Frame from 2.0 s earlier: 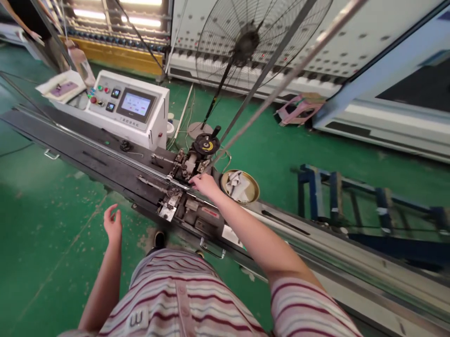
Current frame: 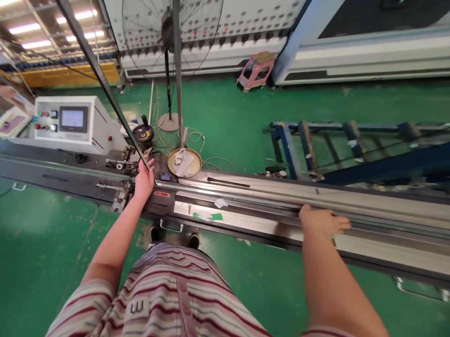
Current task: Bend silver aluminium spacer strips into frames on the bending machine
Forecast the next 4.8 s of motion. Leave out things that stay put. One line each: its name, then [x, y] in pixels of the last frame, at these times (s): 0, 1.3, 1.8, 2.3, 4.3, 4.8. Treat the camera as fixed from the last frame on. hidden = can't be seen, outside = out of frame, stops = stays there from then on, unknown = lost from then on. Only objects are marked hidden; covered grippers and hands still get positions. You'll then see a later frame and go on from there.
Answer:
silver aluminium spacer strip: [155, 181] outside [293, 84] [170, 113] outside outside

